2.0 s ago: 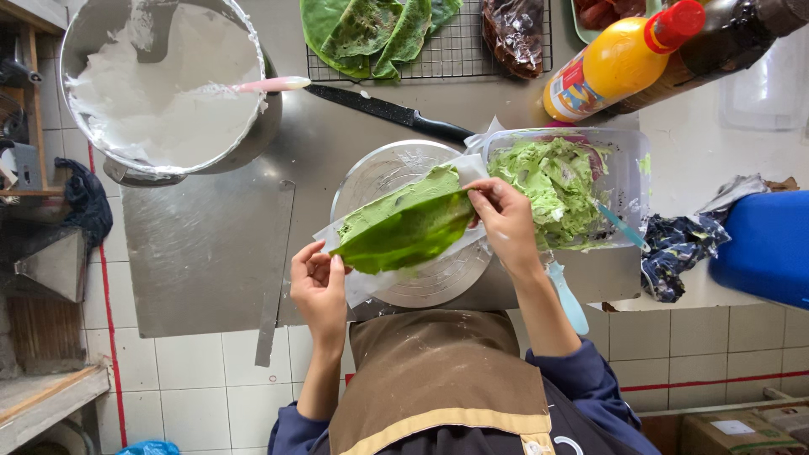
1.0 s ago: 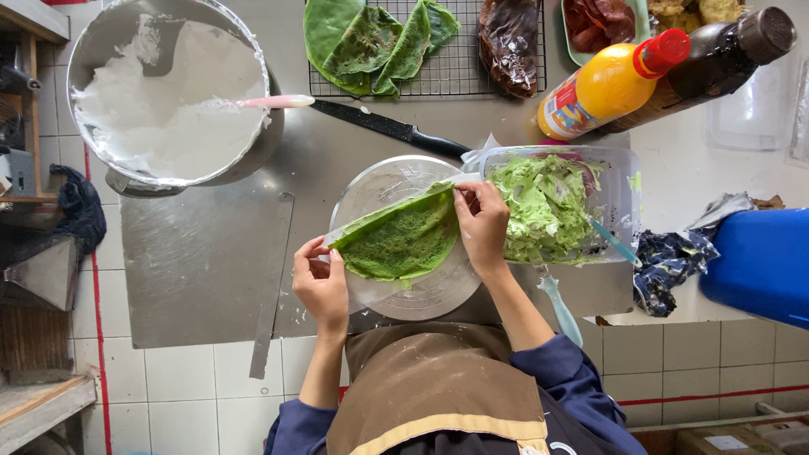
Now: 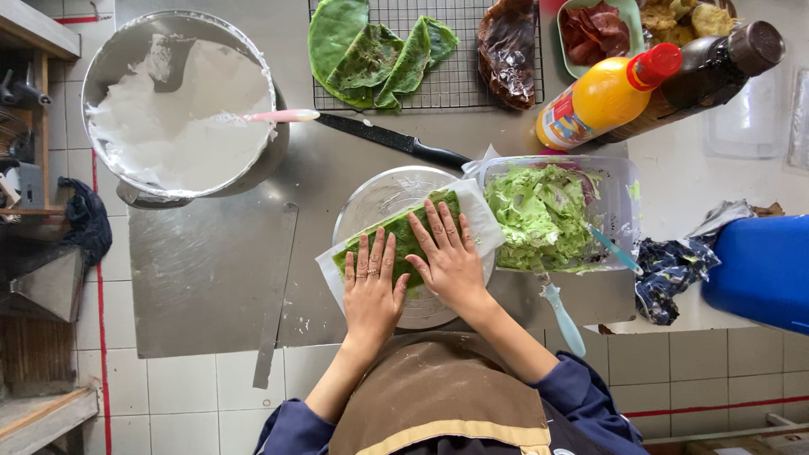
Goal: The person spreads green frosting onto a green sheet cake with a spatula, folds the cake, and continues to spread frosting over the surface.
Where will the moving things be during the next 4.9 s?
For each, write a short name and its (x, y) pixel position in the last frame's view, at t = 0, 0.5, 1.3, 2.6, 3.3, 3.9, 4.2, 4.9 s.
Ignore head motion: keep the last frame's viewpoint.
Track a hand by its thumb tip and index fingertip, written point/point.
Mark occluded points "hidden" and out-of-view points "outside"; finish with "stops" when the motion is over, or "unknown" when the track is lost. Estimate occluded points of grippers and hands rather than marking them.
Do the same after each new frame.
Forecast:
offset spatula with light blue handle: (550, 291) (550, 291) (550, 291) (550, 284) (547, 279) (503, 269) (461, 275) (469, 263)
left hand: (406, 274)/(390, 235) (408, 272)/(392, 233) (469, 268)/(465, 222) (507, 308)/(480, 269) (513, 312)/(488, 269) (393, 288)/(415, 279) (301, 260)/(317, 244) (306, 290)/(341, 279)
right hand: (408, 257)/(412, 214) (418, 252)/(433, 208) (578, 289)/(600, 291) (556, 298)/(551, 302) (553, 296)/(534, 302) (511, 290)/(507, 291) (478, 296)/(484, 287) (486, 281)/(491, 273)

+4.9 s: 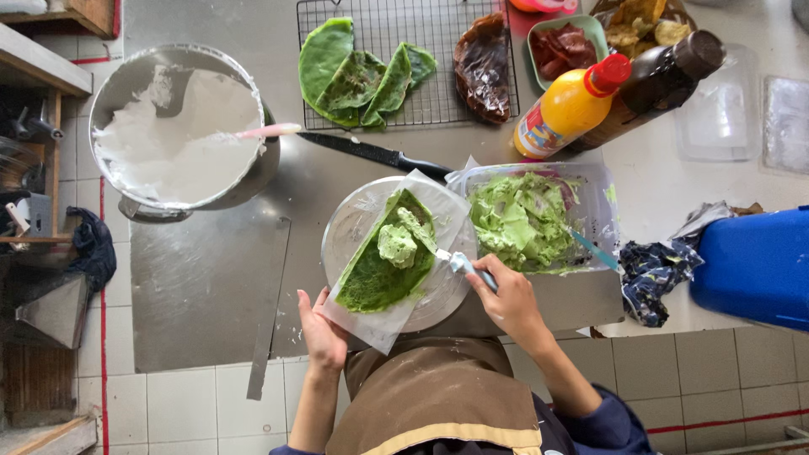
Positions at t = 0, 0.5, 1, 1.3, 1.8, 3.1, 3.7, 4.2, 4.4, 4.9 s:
green half-round sheet cake: (386, 255) (391, 252) (394, 252) (400, 245) stops
offset spatula with light blue handle: (453, 259) (452, 258) (448, 258) (436, 267) (445, 261) (426, 296) (448, 242) (425, 303) (440, 273) (423, 299)
round metal cake turntable: (398, 254) (401, 252) (403, 251) (408, 243) (409, 237) stops
left hand: (298, 293)/(334, 284) (299, 296)/(342, 280) (305, 308)/(349, 285) (312, 303)/(361, 276) (318, 298)/(367, 273) (319, 296)/(372, 277) (316, 297)/(363, 273) stops
right hand: (470, 276)/(475, 268) (460, 272)/(466, 262) (464, 277)/(469, 277) (453, 275)/(466, 274) (466, 268)/(477, 267) (446, 304)/(450, 295) (460, 263)/(474, 264) (443, 303)/(456, 297) (458, 291)/(466, 288) (436, 313)/(450, 306)

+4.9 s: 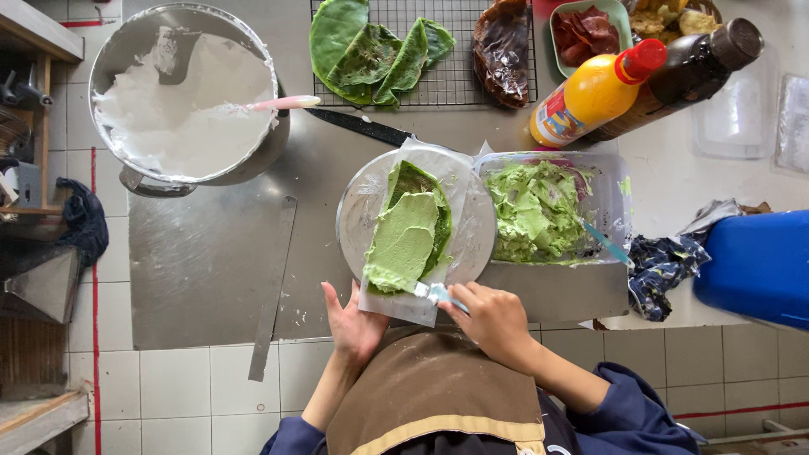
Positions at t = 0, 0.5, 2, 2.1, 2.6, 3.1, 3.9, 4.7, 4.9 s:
offset spatula with light blue handle: (430, 291) (466, 254) (438, 293) (439, 293) (440, 312) (463, 273) (448, 290) (456, 269) (461, 269)
left hand: (321, 285)/(370, 261) (320, 287)/(371, 263) (332, 286)/(391, 273) (332, 288)/(391, 275) (334, 287)/(402, 284) (332, 286)/(393, 279) (331, 284)/(390, 280) (329, 281)/(385, 277) (334, 284)/(393, 279)
right hand: (442, 305)/(457, 299) (480, 268)/(495, 267) (453, 305)/(469, 301) (456, 308)/(465, 299) (460, 320)/(473, 312) (471, 289)/(481, 282) (469, 293)/(482, 290) (472, 280)/(486, 281) (468, 290)/(483, 288)

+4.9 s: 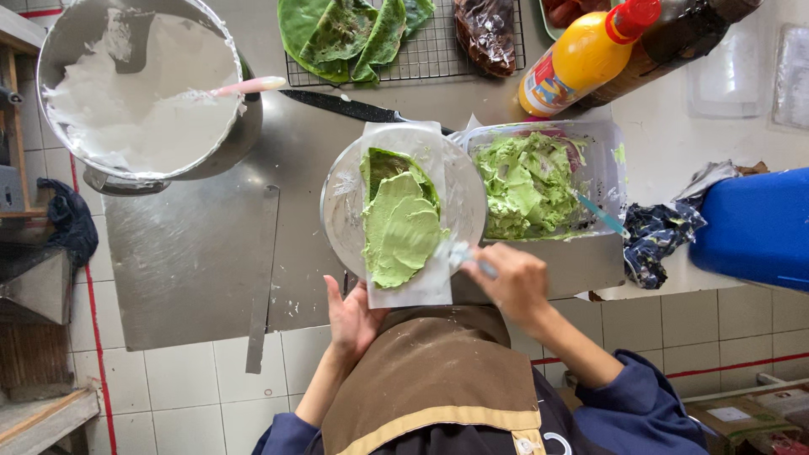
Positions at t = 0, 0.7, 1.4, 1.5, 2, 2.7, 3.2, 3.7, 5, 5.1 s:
offset spatula with light blue handle: (453, 253) (448, 257) (452, 233) (441, 260) (441, 218) (445, 237) (459, 215) (443, 259) (443, 188) (444, 182)
left hand: (323, 276)/(385, 267) (330, 278)/(395, 268) (327, 278)/(385, 265) (315, 278)/(367, 256) (305, 274)/(362, 256) (297, 265)/(352, 243) (291, 255)/(339, 234) (294, 260)/(343, 235) (298, 258)/(350, 236) (299, 260)/(349, 237)
right hand: (461, 274)/(476, 271) (464, 270)/(479, 261) (471, 237)/(482, 230) (458, 266)/(464, 258) (456, 228)/(468, 217) (461, 254)/(472, 244) (475, 225)/(491, 224) (463, 261)/(476, 255) (455, 199)/(469, 190) (455, 201)/(467, 189)

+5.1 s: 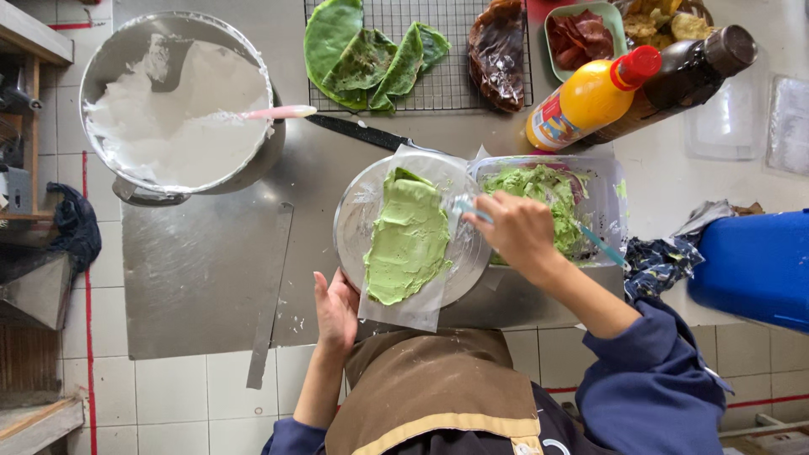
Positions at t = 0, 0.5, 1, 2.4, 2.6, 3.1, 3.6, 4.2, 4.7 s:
offset spatula with light blue handle: (455, 205) (459, 196) (435, 271) (457, 263) (474, 218) (456, 227) (438, 249) (465, 242) (470, 211)
right hand: (465, 223)/(477, 212) (466, 209)/(486, 206) (451, 275)/(467, 267) (474, 275)/(488, 265) (488, 232)/(505, 229) (469, 231)/(486, 228) (452, 255)/(468, 244) (469, 259)/(482, 255) (477, 226)/(495, 227)

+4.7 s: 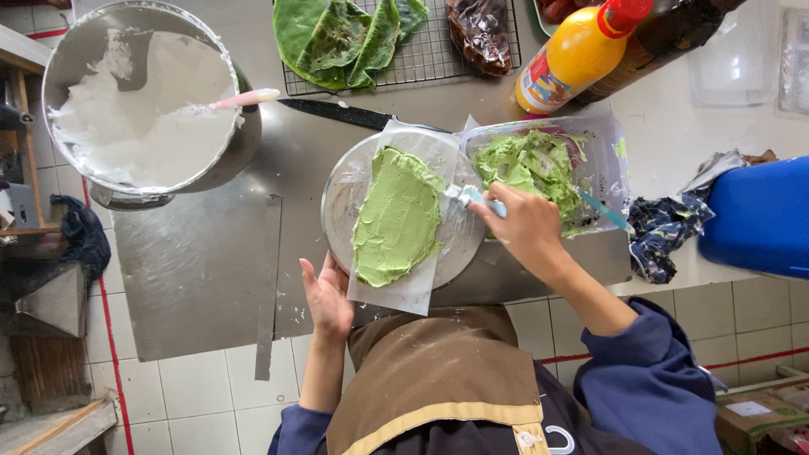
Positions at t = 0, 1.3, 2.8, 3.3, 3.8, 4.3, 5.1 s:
offset spatula with light blue handle: (461, 193) (440, 229) (510, 235) (530, 259) (539, 304) (541, 255) (547, 251)
left hand: (300, 260)/(345, 237) (295, 262)/(345, 237) (288, 256)/(339, 234) (282, 256)/(333, 236) (284, 255)/(335, 237) (293, 262)/(339, 243) (300, 265)/(346, 242)
right hand: (470, 209)/(489, 209) (451, 241)/(471, 236) (513, 257)/(516, 255) (531, 277)/(541, 281) (547, 329)/(548, 330) (542, 272)/(529, 267) (566, 265)/(559, 252)

